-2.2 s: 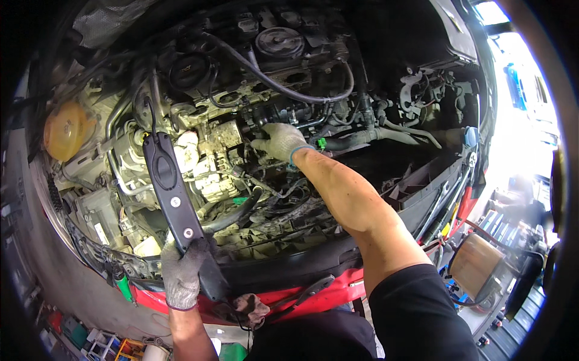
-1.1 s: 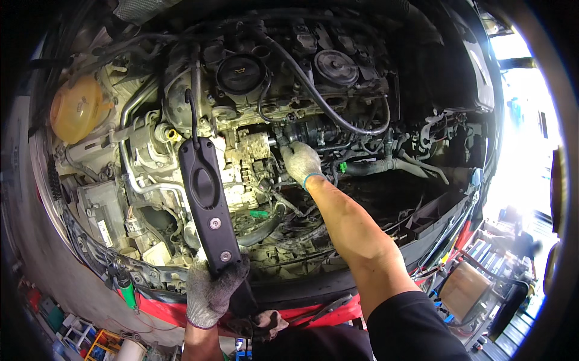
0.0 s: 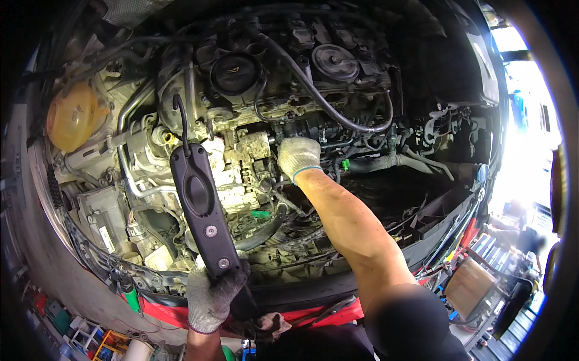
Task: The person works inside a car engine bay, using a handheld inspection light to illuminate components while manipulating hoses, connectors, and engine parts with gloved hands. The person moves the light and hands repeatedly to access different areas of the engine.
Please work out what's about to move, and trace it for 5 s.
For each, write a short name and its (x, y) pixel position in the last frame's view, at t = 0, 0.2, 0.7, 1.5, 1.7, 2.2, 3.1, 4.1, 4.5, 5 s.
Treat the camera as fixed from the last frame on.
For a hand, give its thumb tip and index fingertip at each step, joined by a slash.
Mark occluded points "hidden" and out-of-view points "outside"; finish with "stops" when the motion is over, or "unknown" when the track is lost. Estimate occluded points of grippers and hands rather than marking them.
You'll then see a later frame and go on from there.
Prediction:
black LED inspection light bar: (210, 228) (210, 229) (208, 228) (218, 238) (228, 241) (252, 277) (449, 184) (473, 189) (477, 195) (481, 194)
left hand: (238, 268)/(234, 261) (238, 268)/(234, 261) (234, 270)/(230, 260) (246, 281)/(238, 272) (253, 277)/(243, 262) (263, 297)/(266, 271) (327, 164)/(317, 158) (290, 163)/(288, 161) (295, 176)/(295, 175) (306, 192)/(305, 183)
right hand: (285, 154)/(287, 155) (282, 147)/(292, 147) (281, 160)/(292, 154) (364, 282)/(356, 261) outside/(348, 338) (321, 351)/(336, 309) (428, 242)/(438, 212) (420, 245)/(437, 219) (425, 244)/(442, 219) (429, 239)/(446, 215)

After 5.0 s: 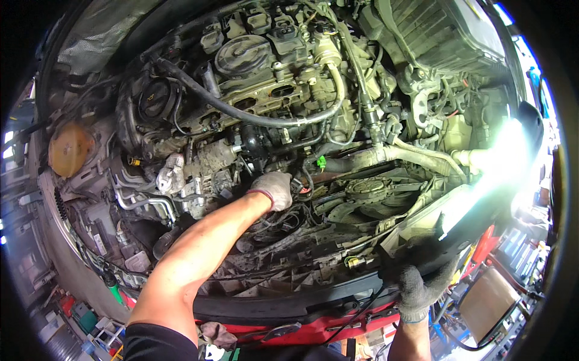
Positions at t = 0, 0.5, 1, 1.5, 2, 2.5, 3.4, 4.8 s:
black LED inspection light bar: (493, 194) (443, 205) (445, 210) (451, 202) (452, 209) (356, 193) (302, 169) (312, 161)
left hand: (283, 198)/(284, 187) (289, 205)/(284, 171) (310, 172)/(298, 173) (311, 186)/(287, 175) (307, 185)/(300, 183) (213, 174)/(208, 169) (247, 192)/(247, 180) (259, 183)/(251, 176)
right hand: (401, 266)/(442, 225) (405, 265)/(427, 217) (421, 259)/(430, 208) (426, 247)/(438, 206) (414, 258)/(420, 223) (382, 285)/(381, 226) (322, 265)/(334, 195) (322, 256)/(340, 190)

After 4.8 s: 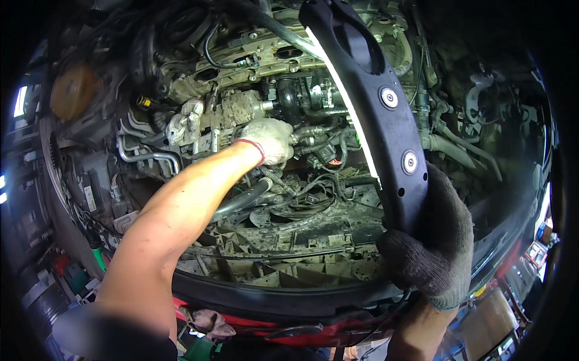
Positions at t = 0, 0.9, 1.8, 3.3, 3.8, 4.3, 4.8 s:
black LED inspection light bar: (385, 117) (398, 119) (406, 117) (413, 245) (400, 125) (410, 127) (414, 127)
left hand: (286, 150)/(278, 141) (283, 148)/(286, 134) (313, 164)/(316, 146) (271, 135)/(281, 135) (314, 146)/(307, 148) (306, 158)/(300, 150) (329, 125)/(326, 139)
right hand: (386, 243)/(405, 163) (389, 233)/(415, 166) (393, 230)/(415, 173) (379, 222)/(403, 160) (385, 204)/(399, 165) (392, 211)/(410, 158) (393, 208)/(411, 164)

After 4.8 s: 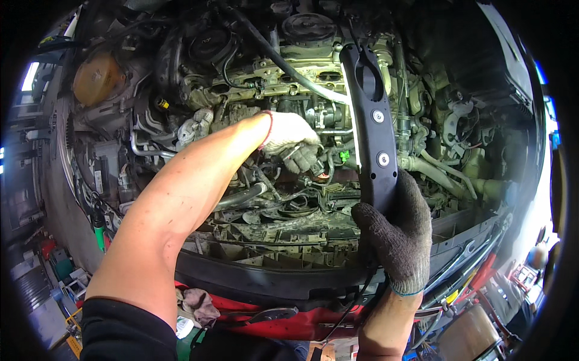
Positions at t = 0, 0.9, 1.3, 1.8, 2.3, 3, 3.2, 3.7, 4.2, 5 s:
left hand: (319, 142)/(316, 155) (272, 139)/(268, 132) (281, 136)/(282, 143) (285, 131)/(291, 133) (279, 120)/(285, 130) (278, 118)/(277, 131) (277, 123)/(274, 129) (311, 138)/(307, 136) (292, 159)/(288, 158) (276, 148)/(283, 146)
right hand: (358, 206)/(377, 175) (358, 214)/(376, 178) (356, 214)/(376, 178) (361, 212)/(383, 176) (357, 212)/(379, 172) (355, 216)/(379, 174) (354, 216)/(377, 173) (362, 213)/(380, 175) (362, 212)/(382, 178) (356, 224)/(378, 177)

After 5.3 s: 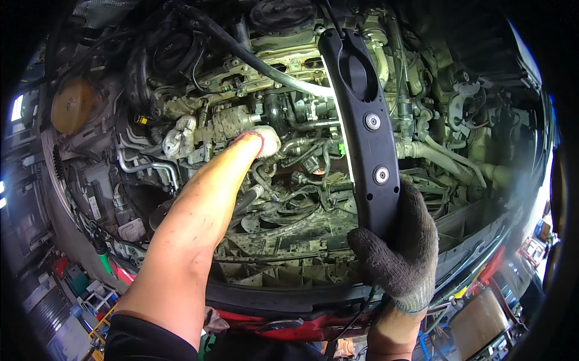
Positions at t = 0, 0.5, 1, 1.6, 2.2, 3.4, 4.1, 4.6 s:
black LED inspection light bar: (373, 144) (366, 143) (355, 142) (362, 146) (359, 149) stops
left hand: (269, 147)/(268, 147) (264, 148)/(263, 149) (256, 148)/(256, 150) (260, 142)/(253, 146) (264, 122)/(259, 133) (268, 129)/(261, 130) (258, 120)/(264, 136) (253, 111)/(256, 130)
right hand: (355, 240)/(379, 179) (349, 238)/(377, 180) (343, 241)/(365, 180) (350, 232)/(374, 179) (348, 235)/(377, 175) stops

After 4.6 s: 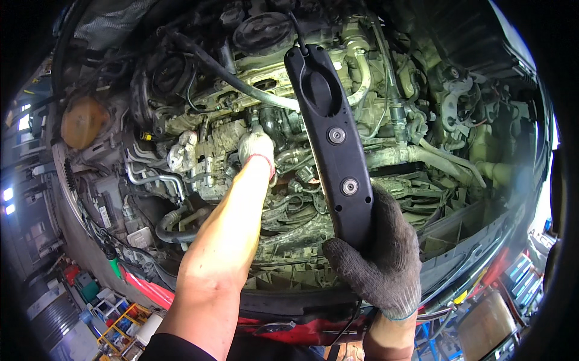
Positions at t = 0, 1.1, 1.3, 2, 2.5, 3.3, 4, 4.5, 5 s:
left hand: (256, 123)/(261, 141) (271, 168)/(268, 157) (267, 162)/(269, 155) (280, 141)/(271, 130) (272, 148)/(263, 142) (268, 171)/(268, 153) (262, 150)/(271, 143) (261, 164)/(269, 147) (262, 160)/(272, 151)

